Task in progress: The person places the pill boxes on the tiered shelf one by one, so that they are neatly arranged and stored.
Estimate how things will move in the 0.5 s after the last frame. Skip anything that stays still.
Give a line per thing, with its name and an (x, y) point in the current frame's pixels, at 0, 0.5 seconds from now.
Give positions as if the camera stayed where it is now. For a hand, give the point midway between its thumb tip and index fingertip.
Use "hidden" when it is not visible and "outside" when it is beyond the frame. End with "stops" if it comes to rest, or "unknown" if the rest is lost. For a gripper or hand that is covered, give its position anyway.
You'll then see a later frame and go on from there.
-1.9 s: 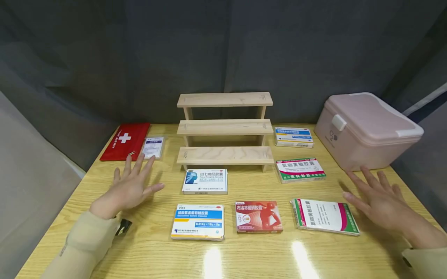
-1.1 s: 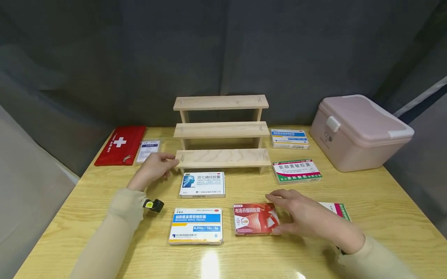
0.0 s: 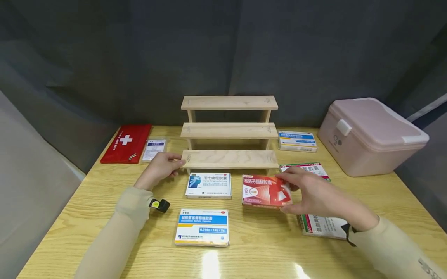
red pill box: (267, 191) (238, 122)
right hand: (283, 190) (256, 124)

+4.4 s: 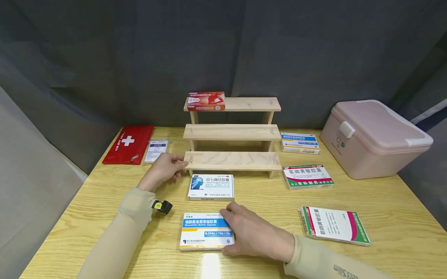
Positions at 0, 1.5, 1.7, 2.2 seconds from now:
blue, white and yellow pill box: (207, 231) (249, 188) (260, 169) (268, 115)
right hand: (227, 228) (271, 188) (281, 171) (287, 118)

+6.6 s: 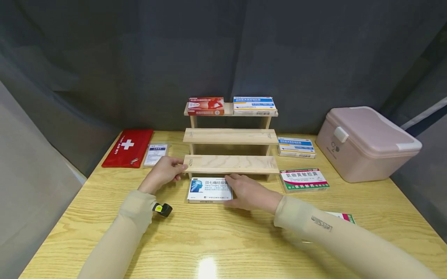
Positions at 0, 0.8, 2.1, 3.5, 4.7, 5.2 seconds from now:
white pill box with blue head picture: (210, 190) (216, 197) (224, 162) (206, 136) stops
right hand: (231, 187) (236, 197) (246, 163) (228, 135) (229, 133) (262, 147)

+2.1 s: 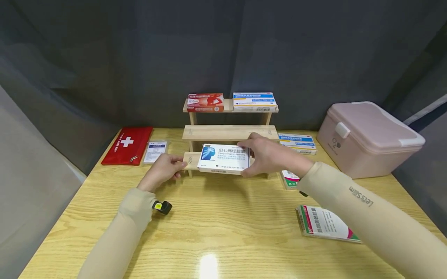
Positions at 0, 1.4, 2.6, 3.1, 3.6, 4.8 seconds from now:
white pill box with blue head picture: (224, 159) (206, 132) stops
white pill box with green and magenta ends: (329, 224) (329, 224) (329, 224) (329, 224) (329, 224) (338, 220)
right hand: (246, 159) (228, 131) (229, 130) (262, 143) (322, 170) (346, 220)

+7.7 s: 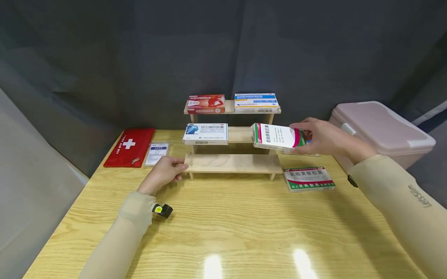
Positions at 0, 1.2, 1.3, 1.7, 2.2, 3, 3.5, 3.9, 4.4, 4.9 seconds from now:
white pill box with green and magenta ends: (279, 137) (257, 132) stops
right hand: (295, 140) (275, 132) (274, 132) (274, 132) (274, 131) (318, 140) (330, 165) (325, 174) (318, 177) (319, 178)

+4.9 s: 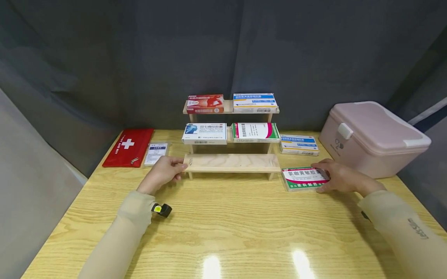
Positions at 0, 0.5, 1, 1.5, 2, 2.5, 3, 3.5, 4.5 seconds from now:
white, magenta and green pill box: (307, 178) (312, 181) (321, 178) (299, 178) (263, 176) (234, 171) (212, 165) (206, 163) (206, 161)
right hand: (316, 177) (321, 181) (333, 180) (313, 182) (277, 177) (249, 172) (229, 165) (222, 162) (222, 160)

